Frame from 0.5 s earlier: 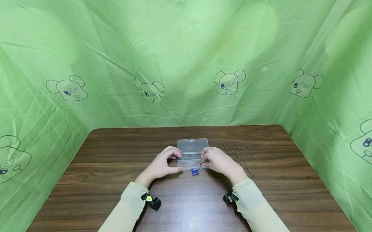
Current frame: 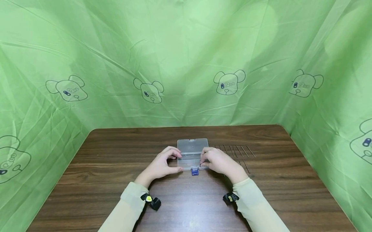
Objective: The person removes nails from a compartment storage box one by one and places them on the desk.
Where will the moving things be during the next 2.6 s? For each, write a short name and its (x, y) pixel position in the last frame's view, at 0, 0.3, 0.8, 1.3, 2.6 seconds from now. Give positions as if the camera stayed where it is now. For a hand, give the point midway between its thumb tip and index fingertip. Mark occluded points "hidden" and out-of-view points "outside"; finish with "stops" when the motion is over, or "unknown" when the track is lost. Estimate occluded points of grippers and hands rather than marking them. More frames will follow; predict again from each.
thin metal nail: (203, 163) (203, 163) (203, 160) (207, 152) (252, 162)
right hand: (201, 167) (201, 167) (201, 164) (206, 156) (255, 166)

